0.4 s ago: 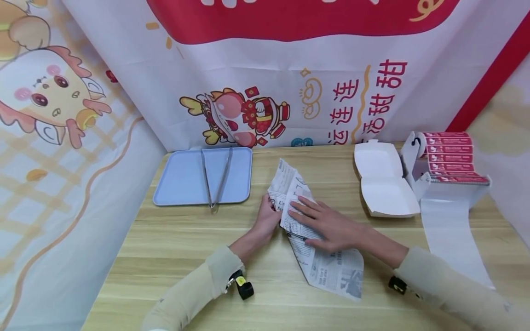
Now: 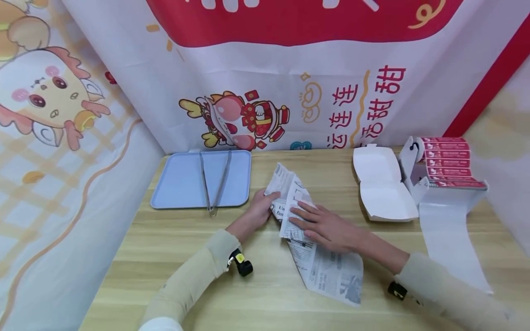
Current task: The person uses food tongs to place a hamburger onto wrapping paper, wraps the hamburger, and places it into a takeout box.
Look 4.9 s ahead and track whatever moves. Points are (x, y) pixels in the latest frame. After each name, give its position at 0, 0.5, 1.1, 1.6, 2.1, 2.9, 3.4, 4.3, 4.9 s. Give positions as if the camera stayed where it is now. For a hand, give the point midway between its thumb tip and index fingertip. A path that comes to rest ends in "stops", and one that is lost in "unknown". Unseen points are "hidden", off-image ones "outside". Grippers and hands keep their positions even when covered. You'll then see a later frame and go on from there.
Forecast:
left hand: (277, 190) (280, 181) (286, 194) (285, 183) (290, 178) (290, 184) (278, 201) (291, 169) (309, 195)

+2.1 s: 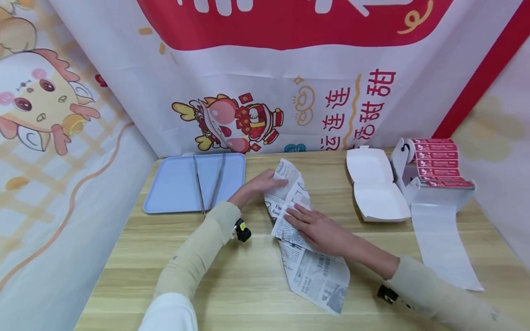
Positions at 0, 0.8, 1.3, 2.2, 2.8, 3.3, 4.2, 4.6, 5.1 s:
left hand: (285, 180) (285, 186) (273, 203) (286, 171) (303, 197) (280, 166) (280, 192) (283, 196) (284, 197)

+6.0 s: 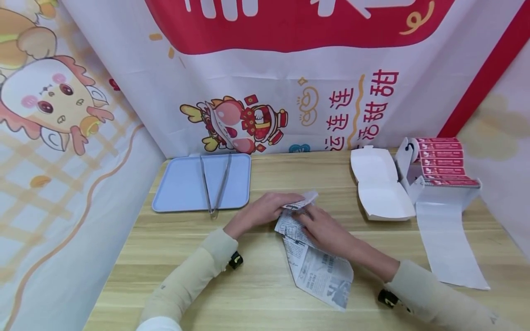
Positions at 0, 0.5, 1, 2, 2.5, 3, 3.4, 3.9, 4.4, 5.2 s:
left hand: (292, 201) (293, 207) (294, 208) (295, 224) (299, 226) stops
right hand: (293, 221) (311, 215) (300, 208) (304, 218) (313, 199) (313, 199) (315, 198) (308, 197) (314, 196) (314, 230)

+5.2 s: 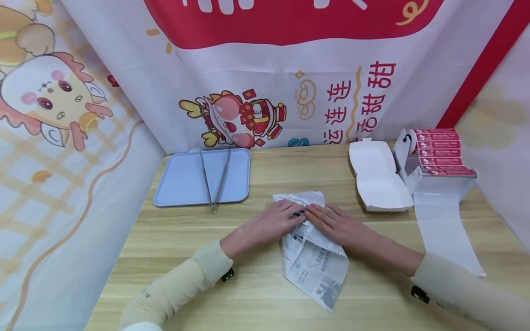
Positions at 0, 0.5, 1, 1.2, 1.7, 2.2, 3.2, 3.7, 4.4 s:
hamburger in newspaper-print wrapping paper: (312, 239) (313, 239) (312, 237) (310, 229) (307, 216) (307, 213) stops
left hand: (298, 220) (294, 235) (296, 232) (295, 230) (293, 227) (290, 221) (288, 212) (285, 210) (293, 209)
right hand: (313, 222) (314, 222) (313, 224) (313, 226) (313, 224) (320, 223) (319, 213) stops

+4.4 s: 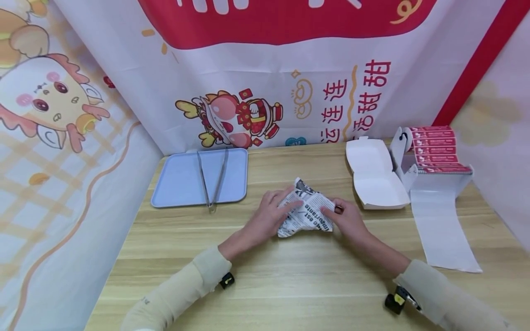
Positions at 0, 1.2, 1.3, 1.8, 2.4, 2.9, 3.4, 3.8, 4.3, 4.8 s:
hamburger in newspaper-print wrapping paper: (306, 210) (311, 206) (312, 206) (312, 207) (312, 206) (311, 209) (310, 209) (304, 206) (298, 200) (297, 200)
left hand: (290, 208) (302, 218) (303, 219) (304, 221) (301, 218) (296, 221) (305, 223) (302, 216) (295, 209) (296, 205)
right hand: (318, 210) (325, 225) (325, 225) (328, 222) (325, 231) (331, 221) (329, 209) (329, 213) (346, 211) (417, 196)

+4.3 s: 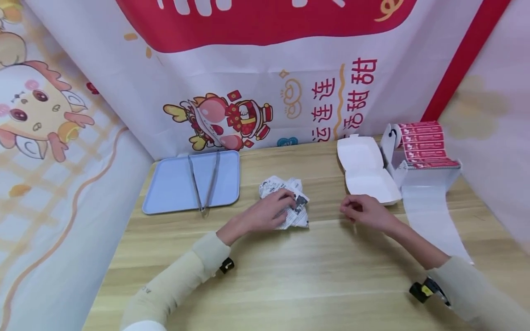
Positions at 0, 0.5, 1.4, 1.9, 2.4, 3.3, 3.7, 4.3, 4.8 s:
red sealing sticker strip: hidden hidden (424, 161) (460, 159) (414, 163) (331, 172) (311, 176) (299, 188) (297, 193)
right hand: (338, 210) (408, 193) (416, 164) (470, 152) unknown

